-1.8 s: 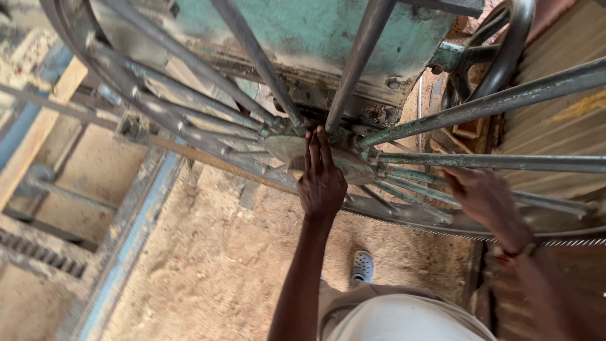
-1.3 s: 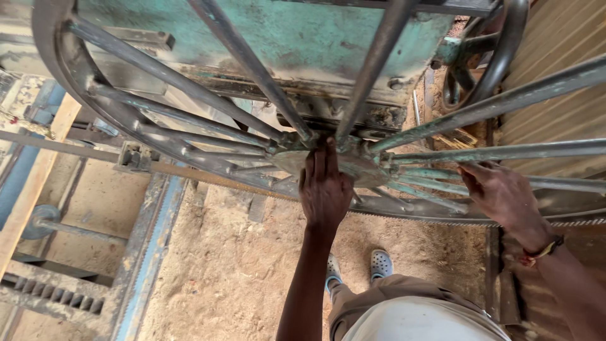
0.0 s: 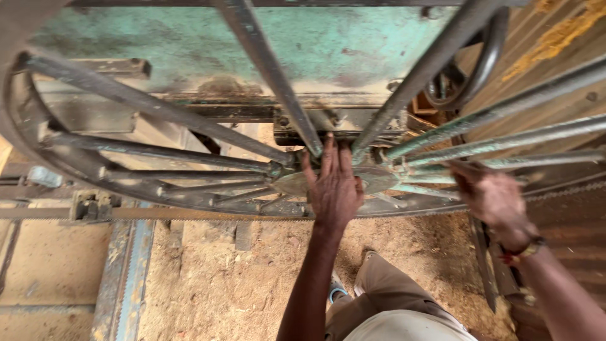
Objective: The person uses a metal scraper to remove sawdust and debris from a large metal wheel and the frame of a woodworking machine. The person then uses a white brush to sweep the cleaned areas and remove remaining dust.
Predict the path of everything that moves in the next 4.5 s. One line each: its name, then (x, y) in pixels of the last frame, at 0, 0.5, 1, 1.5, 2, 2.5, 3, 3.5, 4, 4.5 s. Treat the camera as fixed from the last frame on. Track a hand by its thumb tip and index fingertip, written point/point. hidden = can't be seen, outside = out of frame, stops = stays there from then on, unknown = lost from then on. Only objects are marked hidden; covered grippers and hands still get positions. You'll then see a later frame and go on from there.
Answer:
thin flat metal scraper blade: (448, 165) (447, 162) (456, 165) (462, 167) (448, 165) (449, 166) (433, 162) (426, 162) (435, 163) (437, 165)
right hand: (457, 175)/(448, 163) (461, 176)/(446, 159) (479, 174)/(458, 156) (482, 178)/(468, 163) (477, 179)/(462, 167) (473, 184)/(461, 170) (444, 168)/(434, 156) (436, 170)/(425, 161) (441, 167)/(436, 164) (444, 170)/(441, 167)

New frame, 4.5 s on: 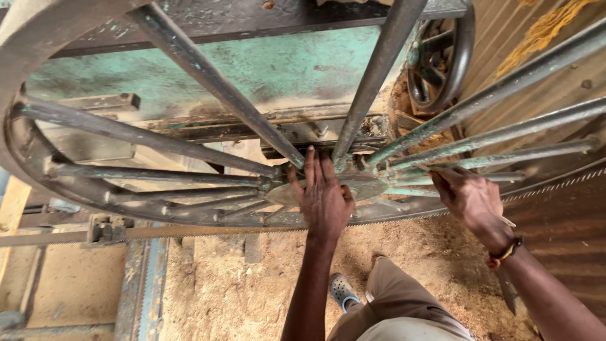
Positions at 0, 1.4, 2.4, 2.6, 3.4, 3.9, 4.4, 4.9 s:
thin flat metal scraper blade: (428, 170) (429, 172) (429, 174) (426, 176) (437, 183) (419, 175) (424, 177) (441, 177)
right hand: (435, 175)/(433, 171) (433, 179)/(423, 170) (429, 179)/(422, 168) (424, 180)/(422, 170) (437, 185)/(431, 177) (423, 179)/(419, 178) (429, 186)/(425, 176) (448, 183)/(445, 176)

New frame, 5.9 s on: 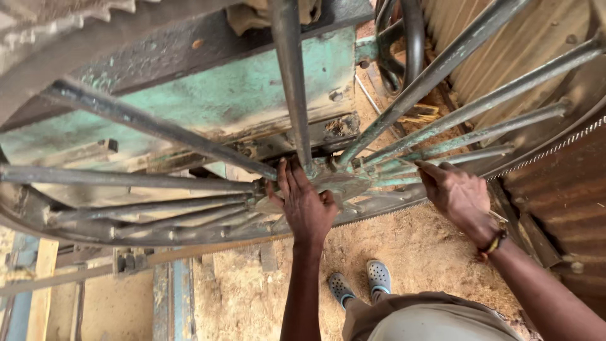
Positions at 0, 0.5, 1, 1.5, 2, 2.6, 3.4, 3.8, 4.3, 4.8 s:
thin flat metal scraper blade: (418, 167) (404, 165) (395, 168) (412, 169) (423, 171) (426, 174) (442, 177) (437, 174) (449, 175) (439, 167)
right hand: (422, 171)/(416, 160) (408, 171)/(399, 159) (400, 179)/(389, 163) (414, 175)/(408, 160) (384, 159)/(387, 153) (389, 167)/(408, 175) (393, 162)/(390, 157) (402, 164)/(411, 172) (411, 163)/(410, 162) (399, 152)/(408, 164)

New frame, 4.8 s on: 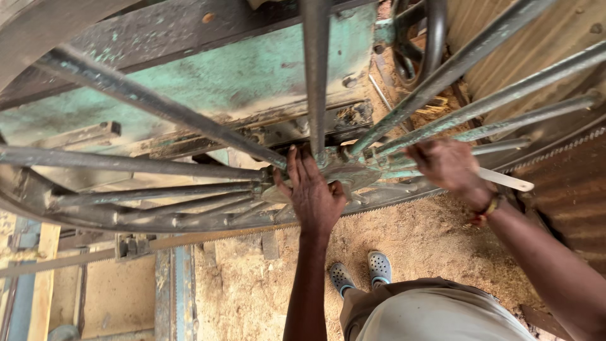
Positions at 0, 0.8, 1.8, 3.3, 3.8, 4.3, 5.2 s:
thin flat metal scraper blade: (449, 165) (438, 169) (417, 214) (173, 229) (216, 186) (243, 179) (227, 188)
left hand: (334, 183)/(306, 151) (336, 183)/(308, 153) (324, 209)/(306, 175) (176, 225)/(181, 217) (210, 198)/(215, 192) (235, 193)/(238, 189) (221, 205)/(221, 186)
right hand: (409, 148)/(416, 161) (402, 154)/(402, 160) (406, 212)/(405, 214) (293, 175)/(293, 171) (295, 160)/(294, 161) (278, 173)/(278, 176) (233, 188)/(255, 152)

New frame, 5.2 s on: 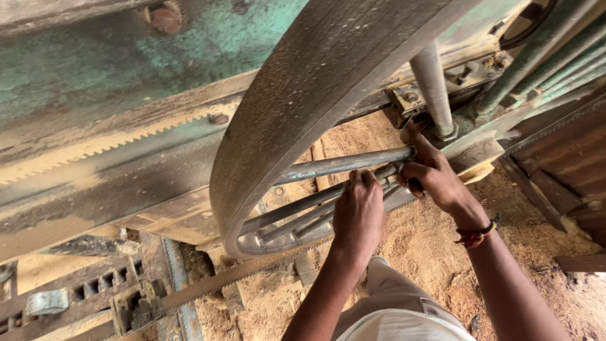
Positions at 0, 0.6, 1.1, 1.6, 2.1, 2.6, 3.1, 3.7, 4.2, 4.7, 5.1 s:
thin flat metal scraper blade: (377, 173) (374, 183) (374, 177) (375, 170) (377, 162) (384, 169) (375, 170) (369, 191) (375, 172) (383, 169) (375, 186)
left hand: (369, 196)/(366, 173) (366, 222)/(365, 189) (372, 222)/(361, 186) (364, 202)/(364, 177) (367, 190)/(369, 167) (377, 187)/(376, 170) (361, 199)/(362, 181) (360, 226)/(360, 212) (367, 202)/(364, 177) (377, 202)/(372, 175) (370, 229)/(362, 200)
right hand: (402, 167)/(411, 123) (406, 165)/(409, 121) (404, 161)/(405, 120) (406, 154)/(405, 122) (401, 162)/(410, 123) (408, 167)/(420, 127) (410, 164)/(416, 130) (404, 163)/(408, 129) (401, 158)/(396, 148) (407, 161)/(413, 128) (404, 163)/(408, 131)

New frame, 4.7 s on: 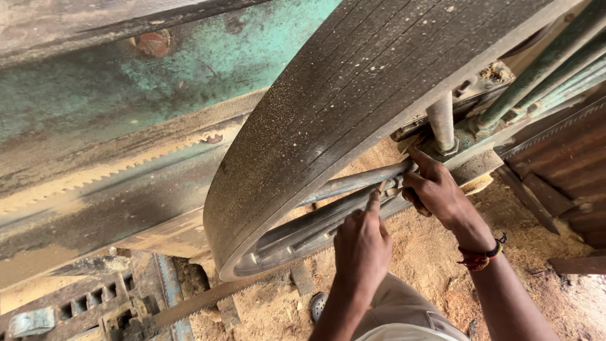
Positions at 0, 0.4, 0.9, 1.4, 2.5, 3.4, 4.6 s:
thin flat metal scraper blade: (383, 186) (374, 204) (382, 195) (377, 207) (379, 189) (381, 194) (354, 220)
left hand: (377, 220)/(371, 193) (370, 248)/(362, 218) (381, 237)/(371, 199) (372, 256)/(365, 230) (377, 225)/(369, 193) (372, 221)/(371, 199) (345, 241)/(346, 221)
right hand: (406, 179)/(411, 144) (404, 180)/(406, 146) (406, 179)/(399, 169) (401, 186)/(402, 151) (401, 174)/(407, 143) (496, 176)/(485, 161) (486, 184)/(473, 172)

